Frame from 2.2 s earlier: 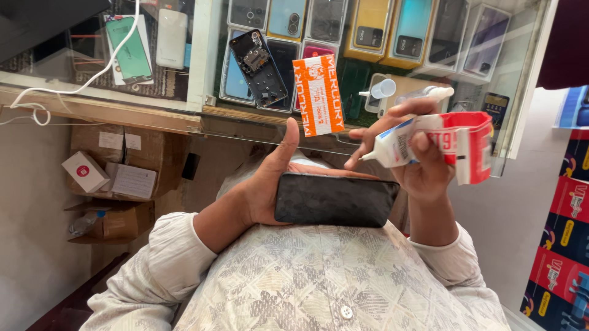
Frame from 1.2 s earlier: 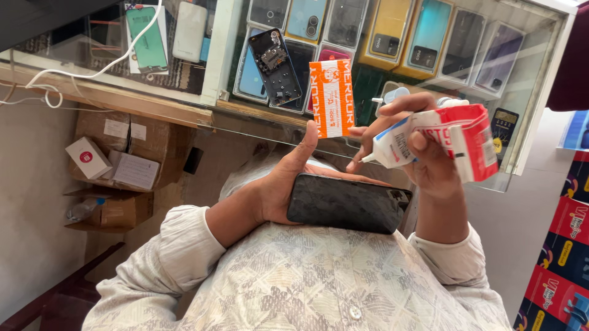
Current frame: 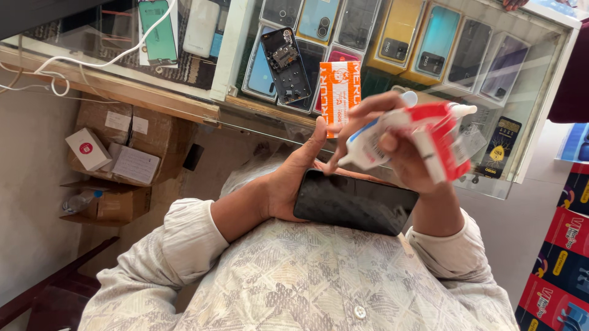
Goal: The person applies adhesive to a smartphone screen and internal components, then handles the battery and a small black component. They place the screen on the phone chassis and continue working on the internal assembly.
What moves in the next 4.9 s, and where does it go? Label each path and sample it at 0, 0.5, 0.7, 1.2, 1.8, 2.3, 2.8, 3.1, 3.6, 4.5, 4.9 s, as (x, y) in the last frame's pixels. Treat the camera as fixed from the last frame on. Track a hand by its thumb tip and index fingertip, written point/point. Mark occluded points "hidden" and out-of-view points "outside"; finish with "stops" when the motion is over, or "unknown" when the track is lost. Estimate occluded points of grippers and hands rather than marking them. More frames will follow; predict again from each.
smartphone with black screen and exposed back: (355, 202) (351, 194) (353, 191) (376, 179) (381, 124) (357, 65) (357, 77) (332, 72) (269, 70) (262, 62) (257, 68)
red and white glue tube: (408, 138) (403, 131) (414, 133) (436, 124) (523, 115) (434, 135) (417, 129) stops
orange and white Mercury box: (341, 98) (341, 98) (341, 98) (341, 98) (341, 98) (341, 98) (341, 98) (341, 98) (349, 51) (314, 22) (314, 22)
left hand: (313, 122)/(371, 186) (308, 110)/(373, 178) (309, 105)/(374, 176) (333, 90)/(396, 163) (310, 42)/(416, 93) (302, 25)/(374, 48) (304, 37)/(378, 58) (270, 38)/(351, 54) (200, 43)/(287, 48) (194, 27)/(280, 41) (189, 36)/(275, 46)
right hand: (388, 143)/(357, 112) (387, 131)/(349, 104) (395, 123)/(362, 99) (443, 106)/(399, 82) (561, 83)/(517, 72) (449, 110)/(450, 105) (469, 112)/(513, 100) (389, 76)/(412, 54) (355, 43)/(366, 27) (339, 34)/(347, 15) (331, 33)/(340, 6)

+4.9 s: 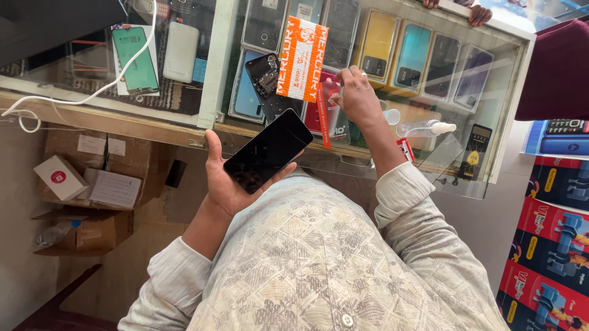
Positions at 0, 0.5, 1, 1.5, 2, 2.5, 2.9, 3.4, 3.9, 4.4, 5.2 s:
smartphone with black screen and exposed back: (268, 151) (264, 157) (310, 163) (328, 193) (325, 198) (333, 199) (334, 198) (338, 192) (343, 179) (346, 175) (337, 181)
screen protective film with orange stripe: (335, 112) (343, 112) (440, 175) (331, 202) (325, 205) (330, 207) (332, 205) (341, 196) (345, 182) (347, 178) (339, 183)
left hand: (202, 129)/(283, 130) (199, 137)/(277, 136) (245, 124)/(318, 139) (276, 147)/(331, 176) (273, 156)/(328, 182) (282, 160)/(330, 180) (299, 186)/(329, 189) (299, 182)/(335, 188) (303, 177)/(341, 167) (307, 176)/(343, 165) (296, 181)/(335, 173)
right hand: (324, 98)/(331, 75) (352, 92)/(349, 90) (456, 166)/(466, 140) (323, 183)/(319, 168) (312, 190)/(307, 176) (311, 197)/(309, 180) (311, 197)/(306, 181) (356, 190)/(355, 161) (388, 180)/(396, 156) (389, 172)/(394, 161) (378, 173)/(385, 161)

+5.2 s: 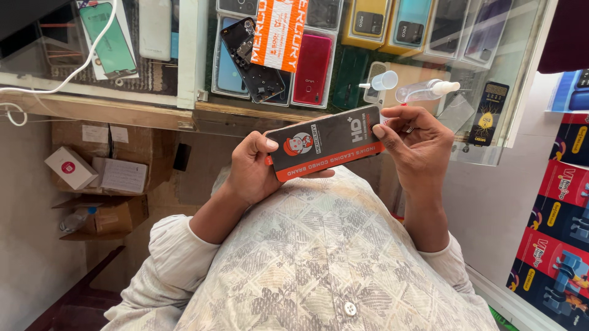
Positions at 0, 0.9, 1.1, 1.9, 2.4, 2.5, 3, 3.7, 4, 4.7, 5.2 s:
smartphone with black screen and exposed back: (325, 140) (321, 148) (322, 146) (327, 131) (327, 124) (326, 122) (325, 111) (327, 113) (328, 120) (326, 144) (322, 114)
screen protective film with orange stripe: (328, 143) (322, 150) (322, 150) (328, 134) (328, 127) (326, 126) (327, 115) (330, 117) (330, 124) (327, 148) (320, 116)
left hand: (272, 143)/(323, 131) (263, 148)/(322, 132) (261, 142)/(315, 125) (302, 143)/(312, 132) (303, 141)/(313, 127) (301, 138)/(312, 124) (294, 129)/(306, 113) (295, 132)/(308, 118) (296, 140)/(306, 120) (298, 146)/(310, 137) (304, 128)/(302, 108)
right hand: (377, 128)/(385, 112) (355, 139)/(357, 125) (356, 141)/(360, 130) (326, 130)/(394, 80) (336, 108)/(418, 56) (314, 126)/(383, 63) (355, 108)/(444, 58) (362, 99)/(454, 58) (344, 127)/(390, 64) (359, 129)/(354, 123) (354, 134)/(356, 125)

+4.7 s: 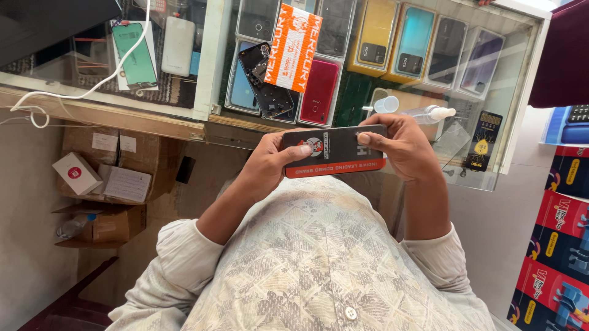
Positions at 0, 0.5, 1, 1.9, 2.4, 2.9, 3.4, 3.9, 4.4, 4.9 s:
smartphone with black screen and exposed back: (332, 148) (331, 121) (327, 123) (251, 106) (229, 92) (219, 90) (313, 103) (328, 105) (344, 108) (357, 115)
red and white glue tube: (392, 135) (392, 135) (392, 135) (392, 135) (392, 135) (392, 135) (392, 135) (397, 134) (408, 152) (426, 148)
orange and white Mercury box: (294, 48) (294, 48) (294, 48) (294, 48) (288, 40) (301, 64) (316, 92) (318, 104) (321, 112) (321, 112)
screen protective film with orange stripe: (333, 152) (329, 122) hidden hidden hidden hidden hidden hidden hidden hidden
left hand: (308, 147)/(319, 141) (314, 132)/(313, 114) (283, 114)/(317, 114) (243, 101)/(244, 87) (222, 91)/(219, 75) (218, 89)/(213, 68) (312, 102)/(308, 87) (332, 103)/(307, 92) (352, 114)/(333, 118) (361, 115)/(348, 123)
right hand: (363, 136)/(359, 131) (359, 139)/(360, 133) (339, 151)/(338, 146) unknown

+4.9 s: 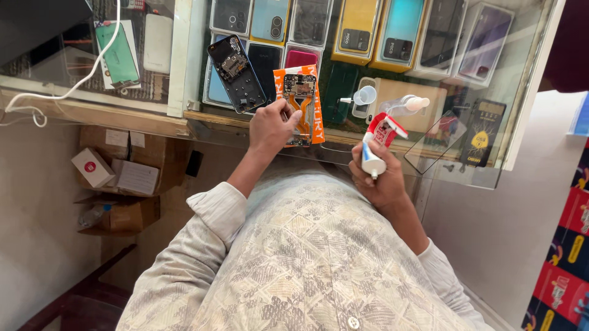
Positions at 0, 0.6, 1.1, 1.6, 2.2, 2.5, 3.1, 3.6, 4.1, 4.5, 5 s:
smartphone with black screen and exposed back: (298, 109) (290, 109) (253, 98) (240, 95) (238, 97) (240, 98) (244, 99) stops
red and white glue tube: (379, 143) (354, 115) (311, 105) (301, 106) (297, 116) (297, 121) (297, 123) (297, 108) (297, 114) (297, 123) (304, 104)
left hand: (303, 109)/(290, 117) (291, 125)/(285, 114) (258, 124)/(257, 101) (242, 125)/(242, 102) (240, 125)/(240, 104) (242, 129)/(240, 107) (244, 139)/(242, 109) (246, 140)/(246, 111) (248, 140)/(248, 110) (248, 141)/(248, 113) (248, 141)/(248, 108)
right hand: (373, 140)/(354, 148) (329, 104)/(315, 109) (273, 84)/(267, 81) (257, 90)/(256, 80) (251, 98)/(252, 88) (251, 103)/(251, 94) (253, 104)/(255, 93) (255, 93)/(256, 85) (255, 100)/(255, 89) (252, 106)/(256, 101) (261, 89)/(260, 83)

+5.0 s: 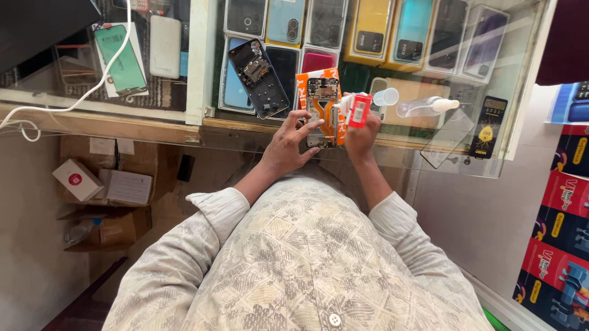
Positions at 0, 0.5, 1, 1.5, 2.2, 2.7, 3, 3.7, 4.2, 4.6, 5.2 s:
red and white glue tube: (356, 109) (344, 102) (340, 103) (341, 107) (345, 106) (327, 105) (327, 103) (328, 103) (325, 104) (339, 114) (324, 137)
left hand: (320, 150)/(325, 119) (321, 151)/(329, 120) (321, 150)/(328, 119) (322, 151)/(329, 119) (323, 150)/(327, 118) (321, 150)/(313, 118) (319, 149)/(314, 118) (317, 150)/(314, 119) (316, 150)/(313, 119) (318, 150)/(313, 115) (318, 148)/(308, 99)
right hand: (349, 101)/(344, 95) (338, 97)/(334, 87) (334, 96)/(331, 85) (335, 99)/(334, 90) (335, 100)/(331, 95) (321, 98)/(320, 91) (323, 97)/(320, 94) (327, 98)/(322, 91) (321, 98)/(320, 97) (330, 108)/(326, 100) (319, 121)/(318, 118)

